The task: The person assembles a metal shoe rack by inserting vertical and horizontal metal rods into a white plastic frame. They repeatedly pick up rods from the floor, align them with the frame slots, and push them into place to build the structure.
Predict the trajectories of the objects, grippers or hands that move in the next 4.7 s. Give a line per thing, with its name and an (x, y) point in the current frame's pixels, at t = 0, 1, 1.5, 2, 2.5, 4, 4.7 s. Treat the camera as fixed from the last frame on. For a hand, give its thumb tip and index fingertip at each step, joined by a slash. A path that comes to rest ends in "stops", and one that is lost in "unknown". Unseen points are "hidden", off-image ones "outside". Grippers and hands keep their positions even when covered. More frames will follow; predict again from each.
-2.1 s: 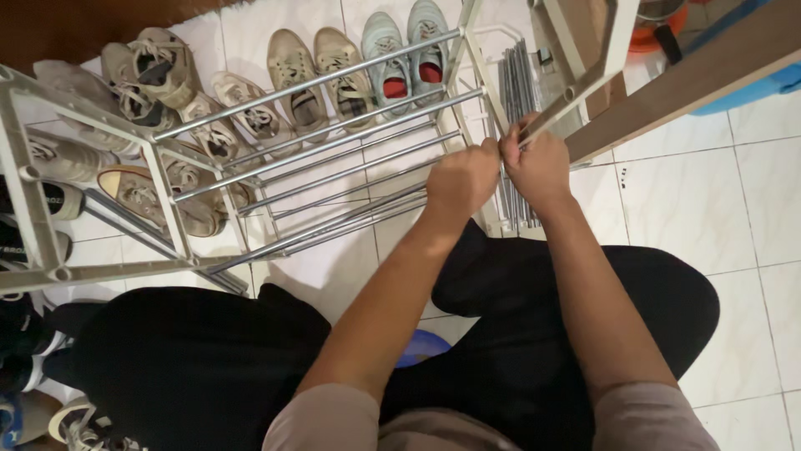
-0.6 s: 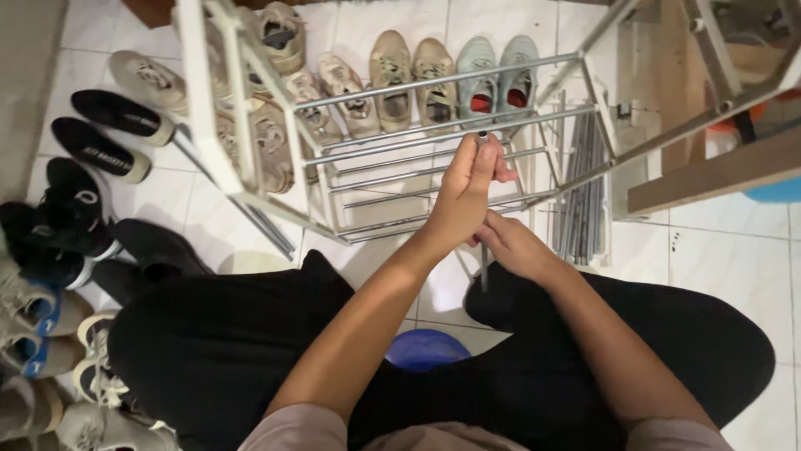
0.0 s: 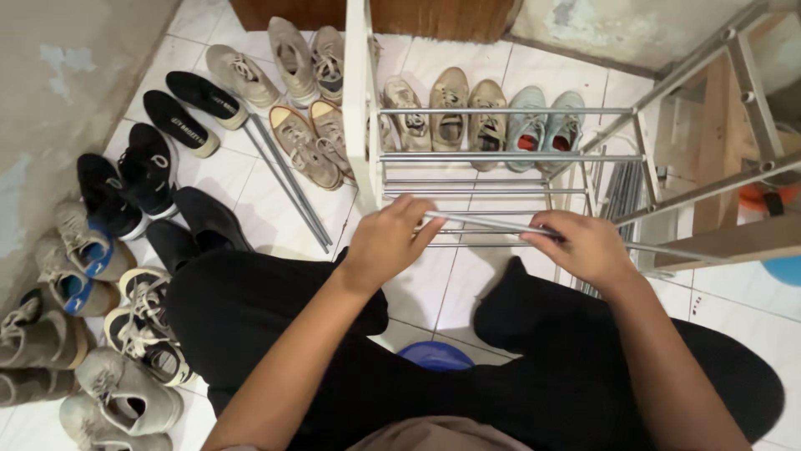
silver metal rod: (563, 236) (362, 268) (292, 243) (246, 224) (257, 220) (245, 194) (260, 191)
left hand: (440, 222)/(432, 207) (266, 262)/(249, 253) (311, 279)/(308, 274) (268, 254)/(268, 255) (292, 270)/(294, 261) (294, 251)/(288, 242) (318, 195)/(316, 190)
right hand: (527, 237)/(535, 225) (356, 274)/(356, 268) (292, 240)/(294, 229) (292, 278)/(291, 271) (290, 267)/(295, 267) (295, 248)/(298, 245) (359, 282)/(365, 278)

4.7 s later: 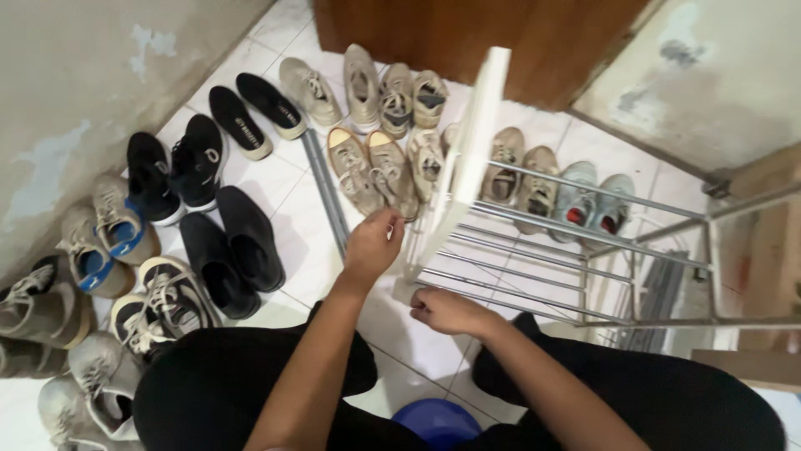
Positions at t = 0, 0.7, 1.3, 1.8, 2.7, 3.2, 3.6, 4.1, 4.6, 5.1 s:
silver metal rod: (588, 236) (563, 226) (571, 247) (571, 244) (572, 235) (577, 242) stops
white plastic shoe rack with metal rods: (557, 251) (540, 236) (547, 256) (547, 261) (549, 253) (554, 260) stops
left hand: (399, 221)/(398, 216) (446, 245)/(431, 212) (426, 207)/(424, 191) (445, 195)/(444, 206) (442, 183)/(438, 200) (444, 184)/(441, 199) (435, 203)/(431, 201) (439, 207)/(445, 204) (445, 196)/(438, 191) (441, 203)/(441, 202)
right hand: (414, 314)/(418, 311) (492, 241)/(497, 220) (453, 217)/(458, 210) (454, 218)/(461, 217) (453, 220)/(455, 212) (447, 209)/(453, 219) (448, 218)/(462, 208) (455, 210)/(448, 221) (454, 222)/(454, 207) (451, 205)/(454, 216)

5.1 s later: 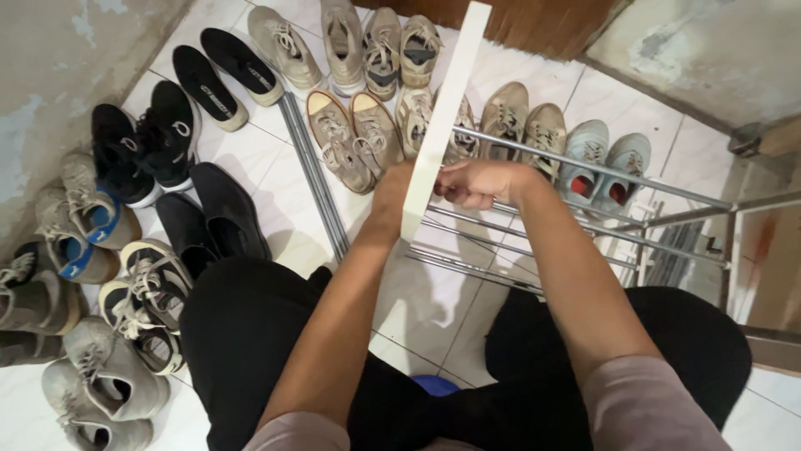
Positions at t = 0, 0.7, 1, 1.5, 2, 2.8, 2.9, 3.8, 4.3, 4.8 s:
silver metal rod: (582, 215) (573, 203) (573, 205) (571, 209) (573, 213) (574, 218) (578, 222) (625, 227) (571, 198) (558, 207)
white plastic shoe rack with metal rods: (561, 228) (556, 222) (557, 222) (556, 224) (558, 226) (553, 223) (553, 223) (553, 223) (541, 209) (528, 213)
left hand: (428, 180)/(428, 178) (416, 180)/(416, 178) (420, 179)/(419, 179) (421, 182)/(419, 188) (429, 182)/(427, 177) (383, 160)/(384, 154) (369, 160)/(367, 150) (615, 296)/(632, 290) (663, 259)/(697, 237) (692, 247)/(683, 238)
right hand: (438, 182)/(442, 194) (441, 191)/(440, 186) (436, 191)/(438, 192) (434, 194)/(440, 194) (426, 193)/(433, 204) (468, 199)/(473, 172) (485, 207)/(491, 179) (704, 324)/(712, 327) (757, 247)/(759, 258) (696, 254)/(691, 243)

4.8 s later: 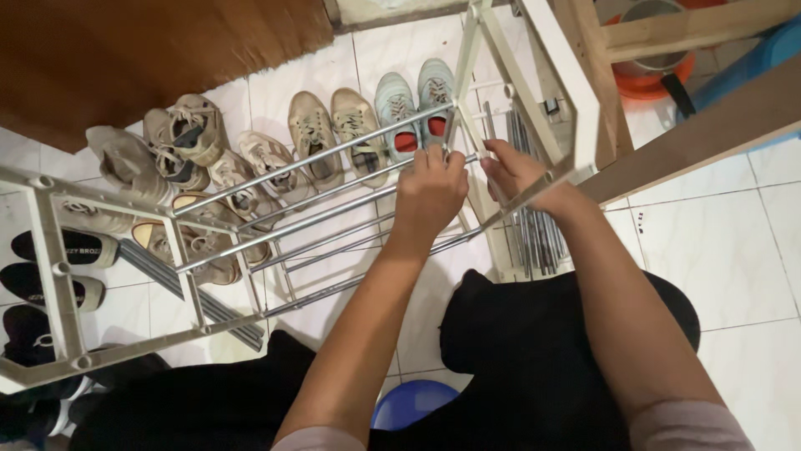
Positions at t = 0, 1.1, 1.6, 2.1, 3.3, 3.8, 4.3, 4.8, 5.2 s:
silver metal rod: (332, 213) (326, 224) (301, 253) (302, 256) (314, 236) (265, 319) (197, 380) (199, 344) (192, 327)
white plastic shoe rack with metal rods: (340, 219) (337, 226) (341, 224) (394, 203) stops
left hand: (462, 171)/(448, 170) (479, 174)/(455, 182) (448, 200)/(420, 209) (447, 241)/(438, 241) (212, 275)/(216, 256) (118, 421)/(114, 419) (89, 421)/outside (216, 363)/(221, 354) (239, 369)/(230, 361)
right hand: (488, 164)/(488, 152) (475, 151)/(483, 165) (477, 149)/(486, 163) (529, 199)/(538, 199) (360, 242)/(366, 234) (313, 296)/(320, 277) (261, 363)/(270, 349) (238, 349)/(238, 348) (233, 351)/(241, 341)

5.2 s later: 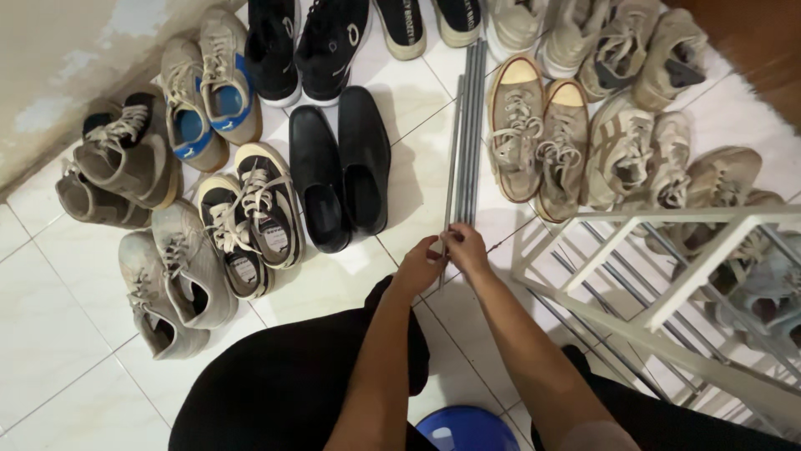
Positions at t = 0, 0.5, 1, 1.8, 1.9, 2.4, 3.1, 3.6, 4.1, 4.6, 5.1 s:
silver metal rod: (452, 182) (451, 145) (455, 141) (460, 140) (460, 140) (460, 140) (460, 140) hidden hidden hidden hidden
white plastic shoe rack with metal rods: (670, 313) (670, 313) (670, 313) (670, 313) (670, 313) (670, 313) (688, 310) (683, 341) (678, 348) (683, 352) (686, 346)
left hand: (445, 259)/(435, 237) (438, 250)/(434, 227) (444, 244)/(443, 226) (479, 234)/(480, 219) (502, 237)/(506, 223) (571, 355)/(557, 333) (794, 224)/(772, 167) outside/(773, 187) outside/(764, 206) outside/(754, 230) (791, 224)/(729, 215)
right hand: (443, 233)/(447, 229) (447, 221)/(457, 208) (458, 233)/(467, 214) (476, 267)/(483, 249) (483, 289)/(487, 276) (727, 400)/(724, 384) (793, 304)/outside (775, 278)/(785, 248) (767, 268)/(750, 262) (742, 254)/(729, 266) (765, 258)/(745, 270)

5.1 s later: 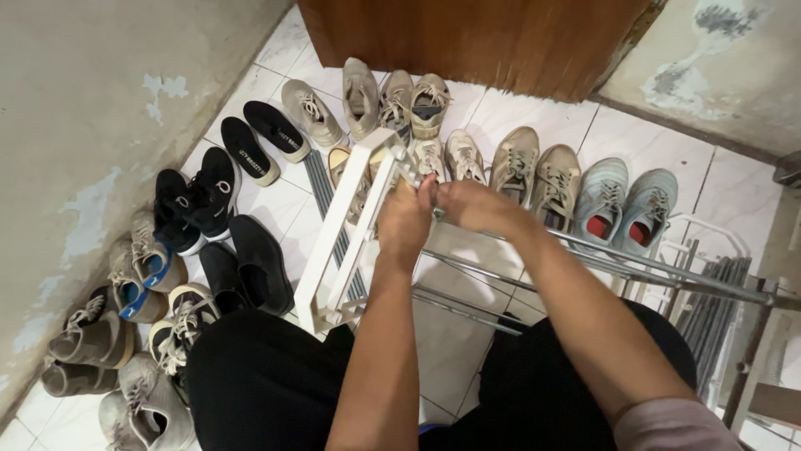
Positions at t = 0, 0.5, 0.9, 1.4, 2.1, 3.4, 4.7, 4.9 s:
silver metal rod: (588, 246) (577, 237) (574, 228) (571, 194) (552, 181) (530, 210) (533, 229) (542, 228)
white plastic shoe rack with metal rods: (551, 288) (538, 287) (537, 284) (526, 255) (508, 232) (486, 273) (476, 283) (476, 281)
left hand: (429, 177)/(413, 188) (419, 179)/(405, 181) (418, 189)/(402, 179) (443, 217)/(404, 184) (556, 241)/(560, 214) (692, 279)/(688, 258) (708, 274)/(672, 265) (725, 275)/(688, 265)
right hand: (436, 201)/(444, 213) (426, 193)/(436, 197) (440, 193)/(456, 188) (521, 219)/(537, 182) (660, 271)/(710, 254) (763, 321)/(785, 310) (707, 261)/(716, 267) (714, 259)/(728, 258)

